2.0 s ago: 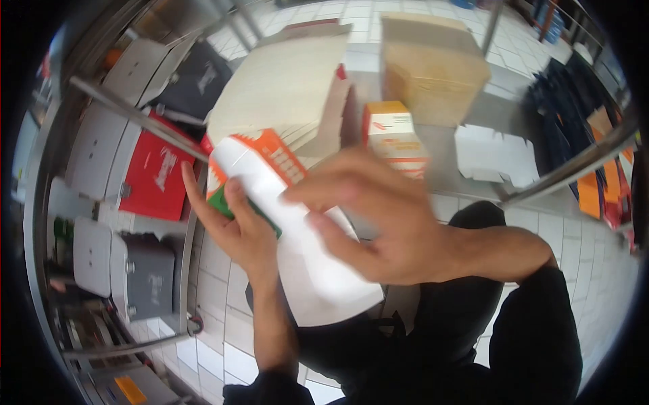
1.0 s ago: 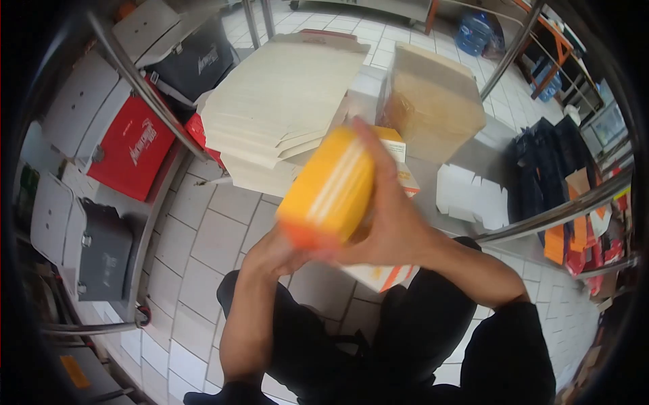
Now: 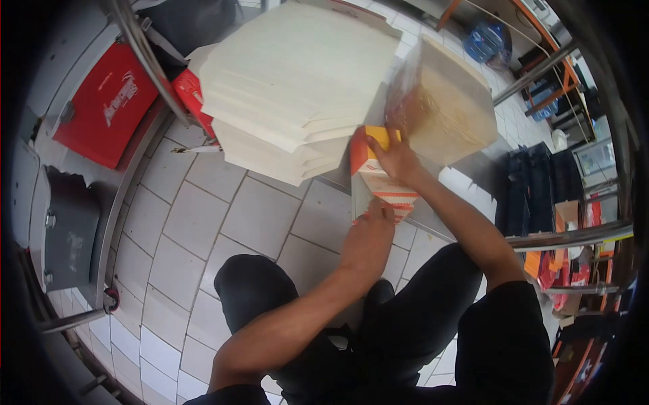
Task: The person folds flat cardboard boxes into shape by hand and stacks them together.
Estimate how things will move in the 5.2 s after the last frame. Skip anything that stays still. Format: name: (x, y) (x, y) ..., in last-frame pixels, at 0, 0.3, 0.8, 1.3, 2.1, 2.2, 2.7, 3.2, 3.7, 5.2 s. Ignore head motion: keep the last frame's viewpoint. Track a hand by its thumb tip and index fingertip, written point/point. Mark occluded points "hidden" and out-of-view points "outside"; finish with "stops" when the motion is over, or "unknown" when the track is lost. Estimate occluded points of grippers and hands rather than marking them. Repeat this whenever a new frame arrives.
yellow, orange and green cardboard food box: (377, 157) (389, 148) (390, 133) stops
yellow, orange and green cardboard food box, white inside: (473, 194) (473, 194) (473, 194) (469, 200) (433, 187) (444, 196) (435, 173) (430, 210) (445, 211) (442, 259)
left hand: (378, 238)/(382, 215) (384, 242)/(375, 219) (378, 265)/(366, 251) (401, 265)/(392, 247) (416, 187)/(409, 181) (418, 190)/(409, 179) (391, 153)/(386, 129) (416, 186)/(410, 178) (446, 213)/(443, 210) (395, 209)/(328, 149)
right hand: (370, 139)/(387, 120) (382, 128)/(397, 113) (437, 177)/(447, 179) (466, 202)/(467, 193) (468, 172)/(482, 144) (473, 170)/(485, 147) (476, 170)/(483, 160) (473, 217)/(474, 207) (481, 225)/(475, 222) (526, 211)/(502, 187)

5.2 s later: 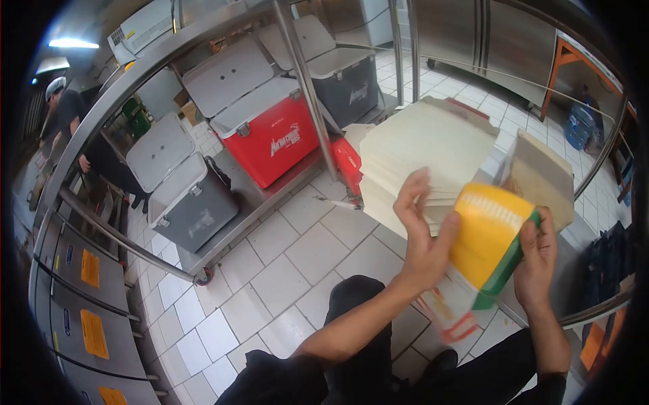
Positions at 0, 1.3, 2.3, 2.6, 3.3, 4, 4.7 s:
yellow, orange and green cardboard food box, white inside: (479, 253) (509, 238) (501, 203) (497, 174) (454, 239) (449, 218) (508, 229)
left hand: (454, 215)/(430, 184) (486, 239)/(481, 244) (479, 276)/(477, 267) (481, 243)/(492, 222) (470, 239)/(464, 214) (466, 230)/(455, 209) (455, 226)/(468, 200)
right hand: (528, 226)/(519, 217) (505, 242)/(503, 234) (514, 236)/(520, 211) (545, 223)/(544, 191) (512, 249)/(514, 239) (488, 259)/(486, 240) (545, 211)/(540, 197)

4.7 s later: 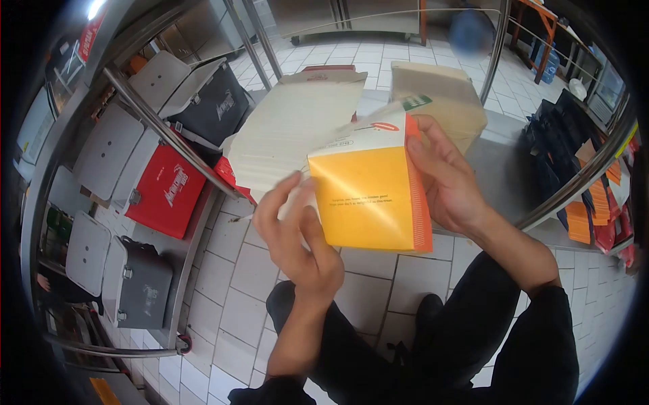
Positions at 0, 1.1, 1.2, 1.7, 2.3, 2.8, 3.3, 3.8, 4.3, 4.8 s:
yellow, orange and green cardboard food box, white inside: (373, 182) (404, 185) (409, 185) (422, 194) (389, 214) (363, 176) (360, 199) (367, 223) (360, 221) (350, 214)
left hand: (300, 212)/(293, 180) (337, 200)/(339, 190) (342, 200)/(344, 191) (334, 205)/(338, 200) (352, 199)/(341, 180) (332, 188)/(339, 183) (323, 200)/(285, 200) (350, 210)/(330, 175) (332, 195)/(324, 184) (363, 213)/(344, 206)
right hand: (414, 139)/(402, 124) (378, 191)/(367, 180) (381, 198)/(370, 183) (382, 203)/(375, 183) (365, 218)/(355, 203) (431, 122)/(417, 115) (407, 173)/(406, 154) (379, 193)/(375, 181) (378, 183)/(367, 190) (376, 210)/(378, 215)

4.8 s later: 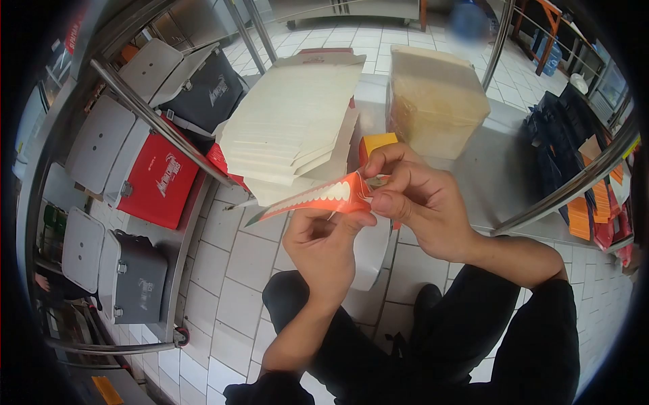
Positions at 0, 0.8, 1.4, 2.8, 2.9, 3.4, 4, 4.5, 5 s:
yellow, orange and green cardboard food box, white inside: (350, 208) (352, 212) (325, 181) (298, 265) (335, 207) (369, 168) (374, 167) (382, 159) (388, 173)
left hand: (364, 206)/(343, 197) (363, 207)/(339, 202) (314, 195)/(322, 182) (238, 198)/(277, 152) (273, 170)/(267, 151) (351, 203)/(338, 212) (364, 216)/(354, 219) (382, 226)/(374, 231) (367, 219)/(349, 219)
right hand: (380, 204)/(381, 208) (379, 199)/(378, 207) (365, 219)/(360, 188) (388, 191)/(361, 172) (393, 179)/(377, 151) (402, 167)/(394, 138) (400, 167)/(405, 161) (392, 162)/(390, 168) (377, 204)/(378, 190)

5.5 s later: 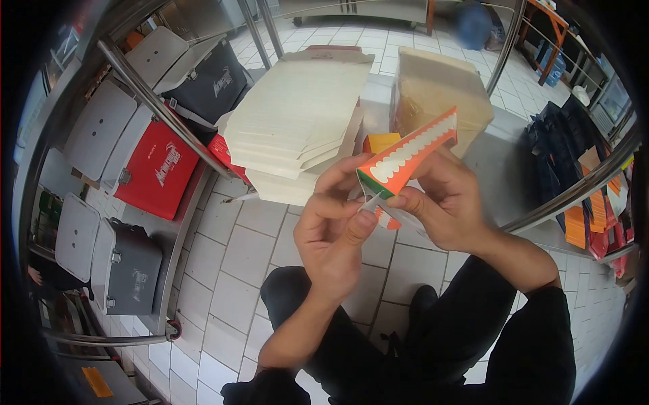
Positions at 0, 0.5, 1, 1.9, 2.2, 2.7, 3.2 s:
yellow, orange and green cardboard food box, white inside: (404, 167) (414, 173) (379, 195) (398, 223) (370, 200) (420, 130) (390, 155)
left hand: (372, 217)/(359, 213) (408, 223)/(405, 212) (375, 198)/(343, 148) (385, 207)/(379, 164) (359, 207)/(360, 204) (374, 173)/(405, 191) (394, 264)/(387, 247)
right hand: (390, 199)/(396, 185) (401, 207)/(395, 174) (385, 205)/(361, 190) (405, 154)/(406, 113) (403, 218)/(380, 143) (421, 125)/(413, 113) (398, 141)/(398, 152)

